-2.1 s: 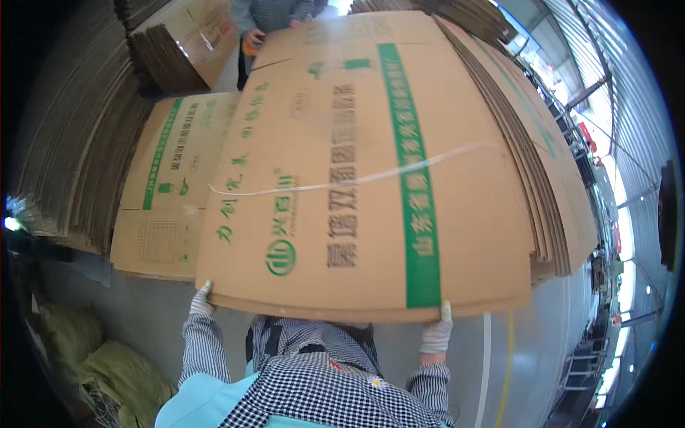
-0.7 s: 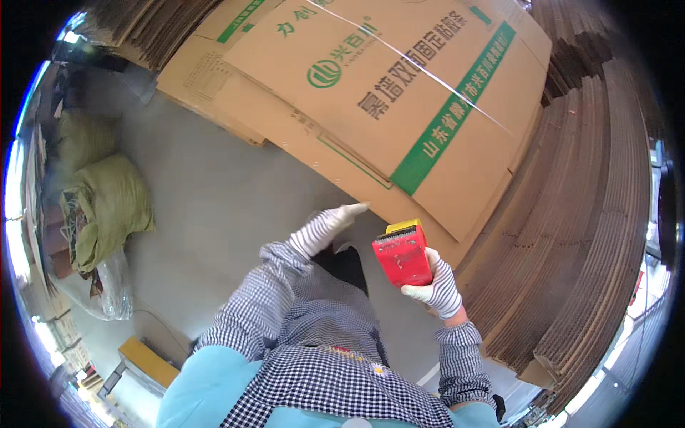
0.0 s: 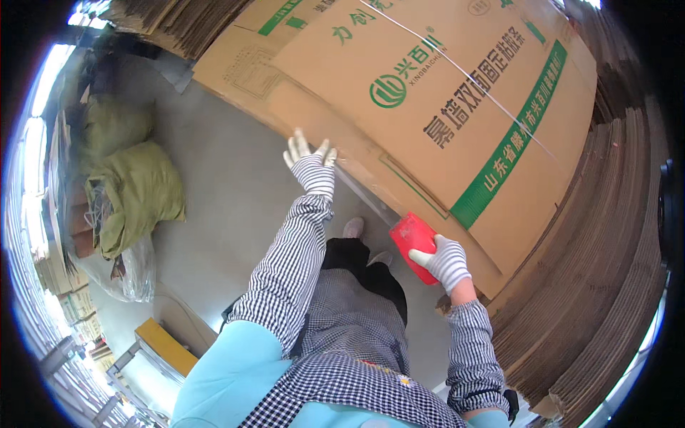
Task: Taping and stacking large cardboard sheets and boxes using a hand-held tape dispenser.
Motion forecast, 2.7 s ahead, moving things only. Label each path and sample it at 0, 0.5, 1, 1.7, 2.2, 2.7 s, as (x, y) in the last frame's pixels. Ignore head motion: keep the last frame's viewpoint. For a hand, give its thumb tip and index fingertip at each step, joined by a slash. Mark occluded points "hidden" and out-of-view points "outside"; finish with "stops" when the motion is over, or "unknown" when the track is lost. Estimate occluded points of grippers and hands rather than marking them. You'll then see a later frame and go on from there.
red tape dispenser with yellow tape roll: (415, 246) (453, 281) (499, 326) (447, 345) (459, 287) (434, 260)
flattened cardboard box with green print: (449, 102) (449, 102) (449, 102) (449, 102) (437, 75) (438, 85)
white plastic strap: (460, 70) (460, 70) (460, 70) (460, 70) (468, 53) (507, 227)
left hand: (331, 151)/(311, 137) (307, 142)/(300, 149) (340, 178)/(322, 163) (408, 203)/(399, 188) (362, 134)/(355, 129) (428, 222)/(443, 227)
right hand: (411, 255)/(433, 246) (444, 282)/(461, 283) (477, 324)/(494, 323) (444, 352)/(451, 344) (457, 312)/(465, 284) (433, 295)/(448, 262)

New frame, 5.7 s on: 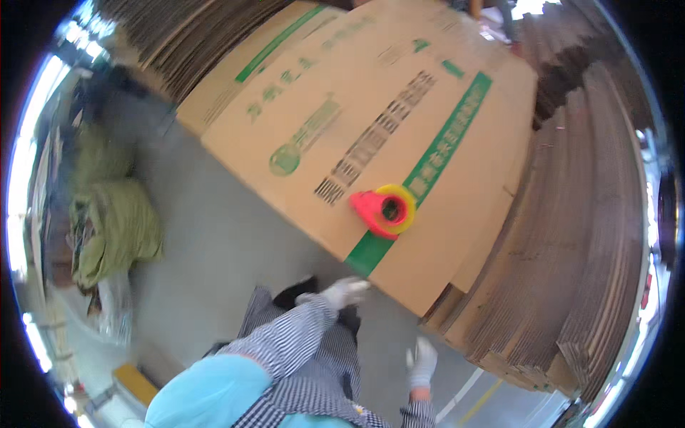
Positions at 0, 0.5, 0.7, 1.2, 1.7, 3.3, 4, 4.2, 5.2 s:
red tape dispenser with yellow tape roll: (383, 211) (371, 199) (371, 243) (385, 283) (382, 270) (398, 313) (425, 254) (428, 242) (440, 223)
flattened cardboard box with green print: (380, 139) (384, 115) (385, 116) (377, 118) (368, 108) (213, 138) stops
left hand: (364, 283)/(369, 283) (290, 204)/(301, 205) (292, 197)/(302, 198) (284, 191)/(293, 194) (279, 190)/(287, 190) (343, 195)/(356, 178) (364, 184)/(392, 209) (412, 208)/(409, 213) (422, 172)/(436, 176)
right hand: (408, 355)/(419, 340) (362, 224)/(375, 212) (359, 262)/(379, 252) (366, 302)/(389, 296) (367, 287)/(388, 278) (391, 337)/(401, 308) (427, 292)/(443, 257) (435, 273)/(445, 244) (453, 249)/(463, 220)

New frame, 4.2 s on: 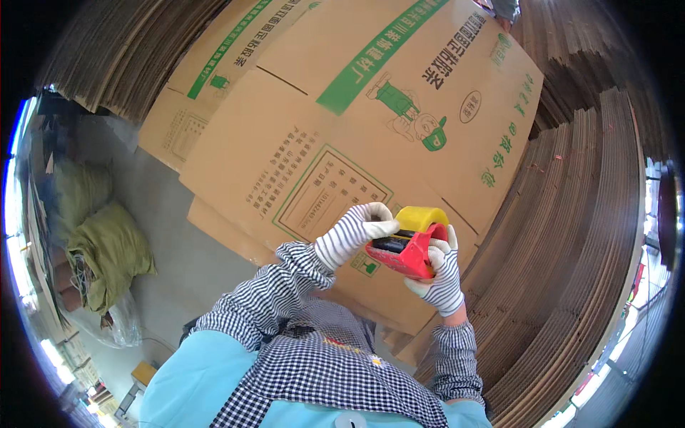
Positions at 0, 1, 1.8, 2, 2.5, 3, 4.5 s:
red tape dispenser with yellow tape roll: (409, 244) (419, 225) (436, 233) (469, 262) (457, 276) (410, 280) (460, 279)
flattened cardboard box with green print: (369, 144) (369, 144) (369, 144) (369, 144) (368, 149) (421, 96) (421, 96)
left hand: (391, 223)/(390, 225) (400, 197)/(418, 191) (313, 135)/(321, 135) (321, 137)/(330, 137) (278, 159)/(291, 169) (398, 243)/(413, 249) (282, 178)/(295, 180)
right hand: (409, 276)/(418, 255) (425, 260)/(440, 230) (439, 237)/(439, 232) (469, 262)/(480, 259) (457, 279)/(466, 278) (415, 298)/(423, 280) (442, 279)/(455, 276)

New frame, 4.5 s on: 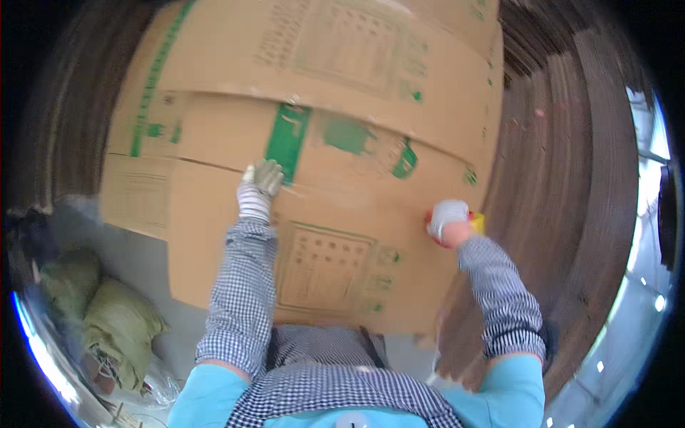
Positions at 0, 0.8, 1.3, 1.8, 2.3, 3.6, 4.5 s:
red tape dispenser with yellow tape roll: (455, 225) (410, 366) (419, 363) (411, 325) (414, 305) hidden (427, 328)
flattened cardboard box with green print: (332, 209) (332, 209) (292, 196) (197, 165) hidden (289, 357) (289, 357)
flattened cardboard box with green print: (337, 53) (344, 190) (354, 113) (350, 223) (79, 94) hidden hidden
left hand: (247, 166)/(261, 161) (279, 247)/(288, 236) (292, 241)/(309, 239) (192, 277)/(188, 253) unknown
right hand: (436, 228)/(449, 222) (406, 362)/(418, 364) (415, 361)/(425, 360) (410, 325)/(421, 322) (414, 310)/(423, 310) (421, 346)/(428, 340) (427, 335)/(432, 338)

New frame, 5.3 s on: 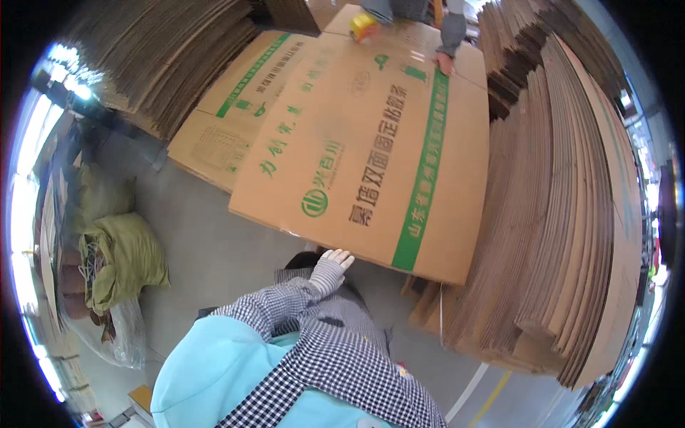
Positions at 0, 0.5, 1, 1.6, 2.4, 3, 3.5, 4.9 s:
red tape dispenser with yellow tape roll: (401, 368) (419, 368) (411, 317) (407, 319) (347, 326) (339, 296) (388, 318) (377, 191)
flattened cardboard box with green print: (369, 144) (369, 144) (389, 141) hidden hidden hidden hidden hidden
flattened cardboard box with green print: hidden hidden hidden (253, 104) (327, 124) stops
flattened cardboard boxes with green mascot print: (612, 177) (612, 177) (612, 177) (612, 177) (612, 177) (612, 177) (530, 184) (397, 79)
left hand: (343, 275)/(351, 258) (346, 246)/(356, 232) (272, 192)/(265, 181) (184, 183)/(182, 185) (314, 147)/(312, 135) (481, 241)/(498, 231) (441, 99)/(443, 102) (257, 95)/(260, 101)
right hand: (391, 376)/(394, 382) (414, 330)/(419, 337) (409, 313)/(413, 319) (406, 316)/(409, 321) (354, 319)/(351, 331) (346, 294)/(338, 300) (390, 339)/(397, 324) (404, 189)/(400, 185)

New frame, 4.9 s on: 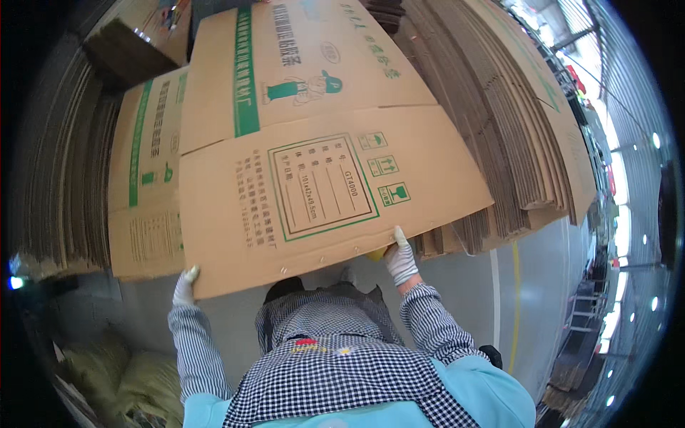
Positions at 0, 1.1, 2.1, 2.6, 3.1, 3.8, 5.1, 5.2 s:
red tape dispenser with yellow tape roll: (378, 254) (448, 286) (410, 291) (447, 241) (494, 276) (508, 277) (433, 298) (421, 302)
flattened cardboard boxes with green mascot print: (310, 144) (331, 205) stops
left hand: (196, 269)/(203, 262) (427, 290)/(435, 268) (270, 308)/(275, 307) (269, 311)/(269, 307) (327, 268)/(304, 280) (391, 268)/(378, 274) (414, 305)/(417, 290) (396, 298)/(401, 291)
right hand: (400, 233)/(391, 227) (469, 301)/(452, 277) (423, 297)/(426, 275) (450, 260)/(450, 246) (496, 285)/(500, 264) (511, 277)/(506, 273) (450, 301)/(434, 285) (436, 306)/(423, 291)

